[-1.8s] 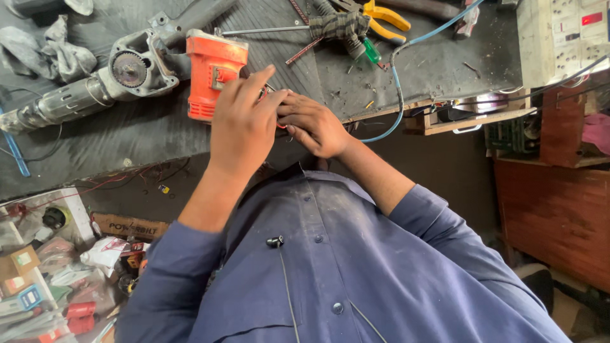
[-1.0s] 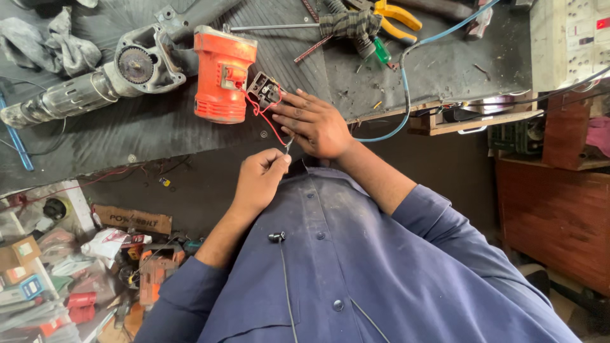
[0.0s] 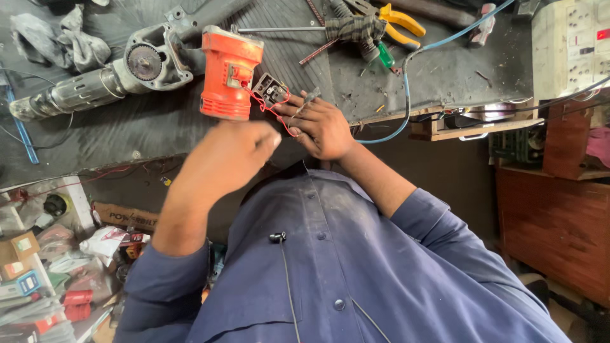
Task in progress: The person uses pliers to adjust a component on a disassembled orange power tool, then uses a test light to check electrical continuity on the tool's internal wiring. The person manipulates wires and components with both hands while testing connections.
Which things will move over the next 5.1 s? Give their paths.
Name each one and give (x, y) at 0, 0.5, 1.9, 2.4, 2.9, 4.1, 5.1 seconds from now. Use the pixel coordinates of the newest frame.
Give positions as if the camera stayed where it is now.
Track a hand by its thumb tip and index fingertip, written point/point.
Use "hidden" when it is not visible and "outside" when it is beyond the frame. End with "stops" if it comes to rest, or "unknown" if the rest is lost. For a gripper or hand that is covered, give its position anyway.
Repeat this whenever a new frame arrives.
left hand: (276, 141)/(274, 137) (289, 144)/(286, 134) (271, 126)/(247, 152) (95, 204)/(106, 182) (214, 177)/(210, 165) (291, 136)/(289, 124) (284, 135)/(286, 122)
right hand: (290, 131)/(276, 115) (287, 133)/(279, 118) (286, 131)/(274, 114) (288, 141)/(278, 116) (288, 150)/(287, 132) (302, 131)/(298, 122) (300, 128)/(297, 133)

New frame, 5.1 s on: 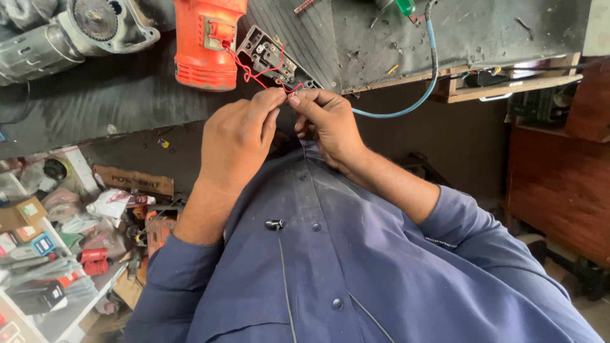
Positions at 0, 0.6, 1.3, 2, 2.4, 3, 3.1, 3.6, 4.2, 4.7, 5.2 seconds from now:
thin red wires: (254, 76) (253, 79) (251, 81) (245, 83) (249, 78) (254, 70) (261, 74) (253, 73) (255, 63) stops
left hand: (277, 109)/(277, 94) (283, 118)/(278, 110) (273, 119)/(264, 115) (273, 115)/(251, 121) (203, 87)/(192, 101) (275, 133)/(265, 118) (281, 125)/(268, 107) (294, 108)/(286, 102) (301, 128)/(286, 121) (298, 122)/(287, 126) (280, 110)/(276, 116)
right hand: (298, 97)/(293, 102) (294, 115)/(300, 107) (296, 96)/(306, 94) (283, 115)/(280, 103) (285, 105)/(285, 98) (301, 107)/(301, 95) (299, 111)/(298, 96) (296, 108)/(287, 76) (297, 101)/(277, 77) (292, 104)/(280, 81) (313, 90)/(293, 70)

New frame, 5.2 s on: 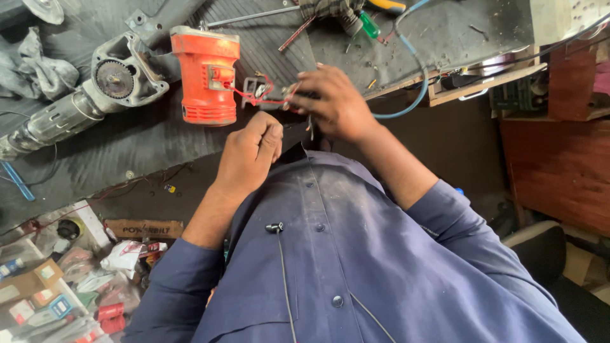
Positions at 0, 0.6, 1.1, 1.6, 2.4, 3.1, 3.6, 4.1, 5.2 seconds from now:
black switch handle housing: (274, 96) (273, 77) (280, 80) (321, 73) (329, 76) stops
yellow-handled pliers: (385, 4) (385, 4) (385, 4) (385, 4) (385, 4) outside outside (408, 102) (392, 115)
left hand: (280, 131)/(278, 137) (313, 103)/(322, 75) (318, 95)/(329, 70) (343, 91)/(352, 62) (350, 82)/(355, 65) (352, 85)/(361, 61) (353, 86)/(361, 62) (356, 83)/(364, 61) (350, 87)/(357, 67)
right hand: (306, 110)/(286, 95) (321, 116)/(313, 103) (328, 89)/(327, 86) (352, 108)/(358, 101) (371, 100)/(378, 108) unknown

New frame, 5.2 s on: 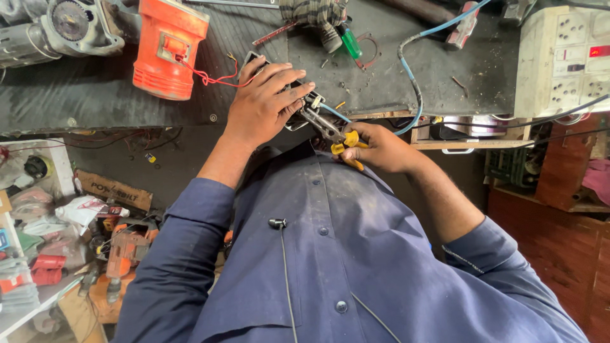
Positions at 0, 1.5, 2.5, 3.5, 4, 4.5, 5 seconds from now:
black switch handle housing: (286, 89) (286, 89) (288, 90) (267, 85) (267, 88) stops
yellow-handled pliers: (344, 143) (347, 149) (348, 58) stops
long screwdriver with cloth-wrapped handle: (302, 9) (302, 9) (302, 9) (295, 9) (422, 133) (391, 125) (391, 129)
left hand: (305, 102)/(315, 84) (308, 98)/(317, 83) (299, 110)/(305, 89) (274, 91)/(284, 82) (283, 105)/(288, 93) stops
right hand: (340, 156)/(335, 145) (338, 164)/(347, 150) (342, 108)/(344, 85) (307, 30)/outside (489, 171)/(439, 135) (459, 154)/(407, 111) (458, 153)/(401, 121)

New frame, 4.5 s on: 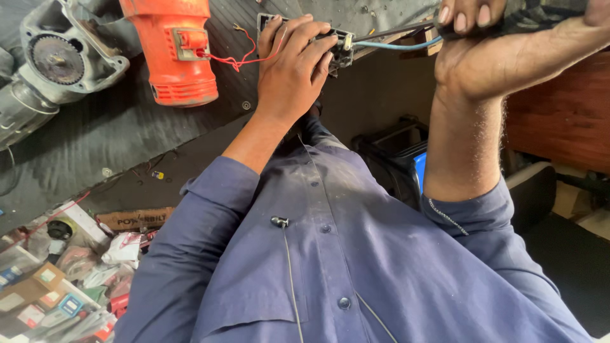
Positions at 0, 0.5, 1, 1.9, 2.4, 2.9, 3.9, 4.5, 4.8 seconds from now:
black switch handle housing: (307, 42) (306, 42) (307, 42) (308, 33) (307, 34) (313, 41) (322, 27) (341, 23) (322, 27)
long screwdriver with cloth-wrapped handle: (496, 17) (489, 24) (480, 16) (476, 2) (486, 1) outside outside outside outside
left hand: (329, 52)/(333, 37) (328, 53)/(331, 39) (329, 54)/(332, 40) (328, 47)/(333, 28) (327, 49)/(333, 31) (326, 59)/(332, 20) (375, 39)/(379, 33) (403, 36)/(417, 14) (375, 47)/(391, 37)
right hand: (607, 15)/outside (597, 16)/(499, 10) (590, 15)/outside (560, 13)/outside outside outside outside outside outside

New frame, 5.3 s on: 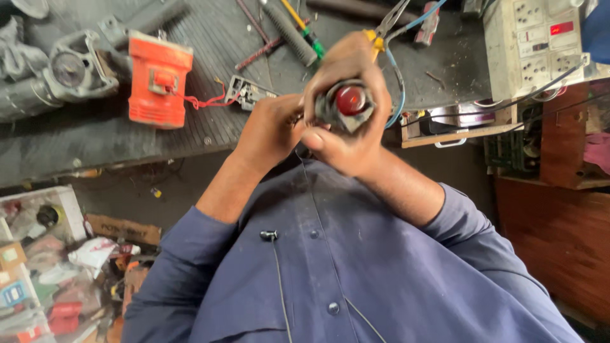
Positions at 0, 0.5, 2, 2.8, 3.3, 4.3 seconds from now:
long screwdriver with cloth-wrapped handle: (345, 103) (334, 82) (424, 81) (377, 72) (371, 68) (344, 42)
left hand: (318, 121)/(317, 110) (310, 112)/(304, 99) (310, 119)/(300, 114) (308, 109)/(312, 100) (308, 109)/(310, 99) (296, 118)/(296, 102)
right hand: (314, 139)/(325, 70) (298, 120)/(309, 88) (401, 82)/(427, 38) (421, 82)/(378, 45) (409, 77)/(369, 43) (367, 19)/(349, 15)

